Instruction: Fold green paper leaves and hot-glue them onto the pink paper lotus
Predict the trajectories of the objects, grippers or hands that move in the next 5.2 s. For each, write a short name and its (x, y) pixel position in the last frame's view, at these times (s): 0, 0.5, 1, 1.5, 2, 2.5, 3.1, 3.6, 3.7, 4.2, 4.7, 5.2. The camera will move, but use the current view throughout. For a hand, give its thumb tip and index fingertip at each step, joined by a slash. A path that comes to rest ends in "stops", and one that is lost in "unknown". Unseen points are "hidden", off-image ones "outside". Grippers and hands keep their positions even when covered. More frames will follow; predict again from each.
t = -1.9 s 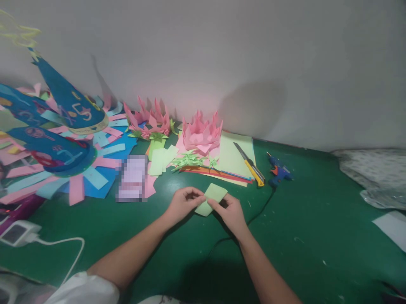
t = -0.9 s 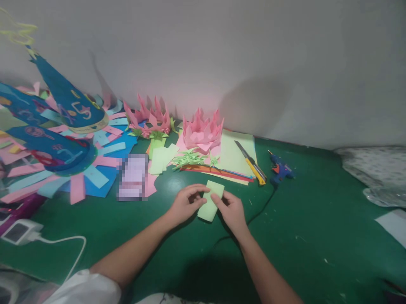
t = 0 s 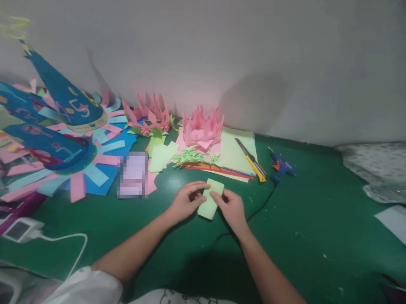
light green folded paper: (211, 198) (211, 199) (211, 197) (208, 193) (206, 191) (207, 195) (211, 210) (206, 196) (205, 196) (204, 194) (197, 188) (209, 187)
left hand: (207, 197)/(210, 188) (208, 198)/(211, 188) (206, 196)/(209, 186) (204, 193)/(206, 183) (202, 190)/(204, 183) (204, 194)/(211, 191) (208, 208)/(215, 213) (203, 196)/(210, 188) (202, 196)/(210, 183) (203, 196)/(209, 178) (194, 190)/(195, 170) (199, 187)/(196, 171)
right hand: (212, 193)/(211, 194) (213, 192)/(211, 196) (213, 192)/(215, 200) (212, 192)/(220, 203) (211, 193)/(221, 206) (214, 192)/(221, 205) (222, 191)/(222, 199) (216, 192)/(216, 198) (215, 193)/(216, 199) (214, 196)/(214, 202) (200, 208)/(207, 188) (219, 191)/(216, 188)

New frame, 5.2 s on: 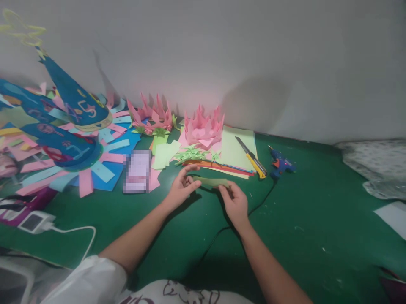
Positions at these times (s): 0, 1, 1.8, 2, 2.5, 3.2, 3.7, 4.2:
left hand: (201, 182)/(198, 167) (194, 180)/(196, 181) (203, 190)/(204, 190) (203, 189)/(205, 189) (201, 187)/(200, 189) stops
right hand: (221, 186)/(217, 184) (220, 187)/(220, 184) (212, 194)/(210, 190) (213, 192)/(208, 191) (216, 190)/(214, 188) stops

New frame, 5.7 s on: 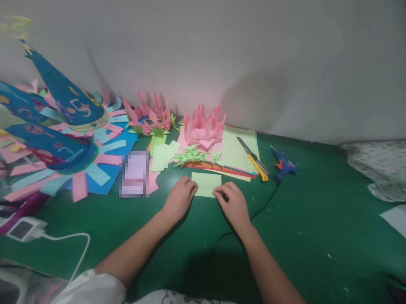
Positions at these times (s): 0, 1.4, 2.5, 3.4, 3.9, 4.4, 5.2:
left hand: (196, 188)/(198, 191) (195, 205)/(204, 201) (189, 202)/(193, 203) (206, 201)/(214, 192) (207, 203)/(214, 193) (206, 203)/(214, 195) (206, 197)/(209, 197)
right hand: (216, 191)/(215, 195) (214, 191)/(215, 196) (217, 199)/(209, 192) (224, 196)/(216, 190) (214, 185)/(208, 172) (217, 185)/(208, 177) (215, 188)/(210, 187)

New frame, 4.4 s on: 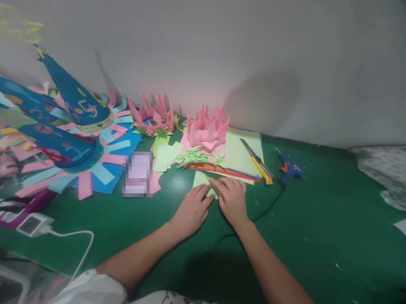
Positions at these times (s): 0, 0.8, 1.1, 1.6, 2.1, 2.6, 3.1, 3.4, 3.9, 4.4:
light green folded paper: (206, 185) (209, 192) (209, 192) (208, 192) stops
right hand: (220, 187)/(211, 179) (218, 190)/(212, 189) (217, 193)/(212, 192) (218, 195)/(211, 193) (219, 195)/(212, 193) (217, 201)/(212, 193) stops

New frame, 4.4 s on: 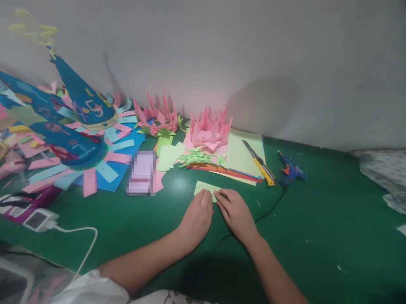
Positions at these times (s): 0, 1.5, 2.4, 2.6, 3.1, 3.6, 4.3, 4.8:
left hand: (212, 209)/(214, 197) (212, 196)/(211, 198) (209, 194)/(209, 185) (210, 195)/(208, 188) (208, 191)/(215, 187) (205, 184)/(208, 184) (210, 189)/(207, 184) (211, 191)/(211, 192)
right hand: (219, 202)/(212, 194) (242, 194)/(227, 188) (214, 193)/(212, 190) (214, 194)/(211, 189) (215, 192)/(216, 192) (218, 188)/(218, 187) (216, 188)/(218, 188) (215, 191)/(215, 192)

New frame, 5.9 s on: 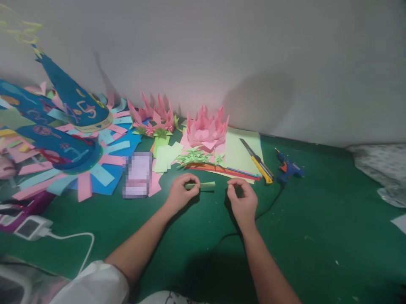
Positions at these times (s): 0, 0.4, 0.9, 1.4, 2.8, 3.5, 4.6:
light green folded paper: (201, 186) (208, 188) (208, 192) (205, 203) (207, 194) (207, 195) (208, 201)
left hand: (197, 185)/(199, 187) (197, 188)/(198, 189) (199, 178)/(200, 191) (208, 201)/(205, 198) (203, 185)/(207, 188) (208, 191)/(208, 190) (208, 194)/(208, 195)
right hand: (231, 186)/(228, 184) (218, 188)/(218, 189) (218, 189)/(218, 188) (213, 194)/(215, 177) (209, 194)/(213, 200) (213, 190)/(212, 188) (212, 190)/(213, 195)

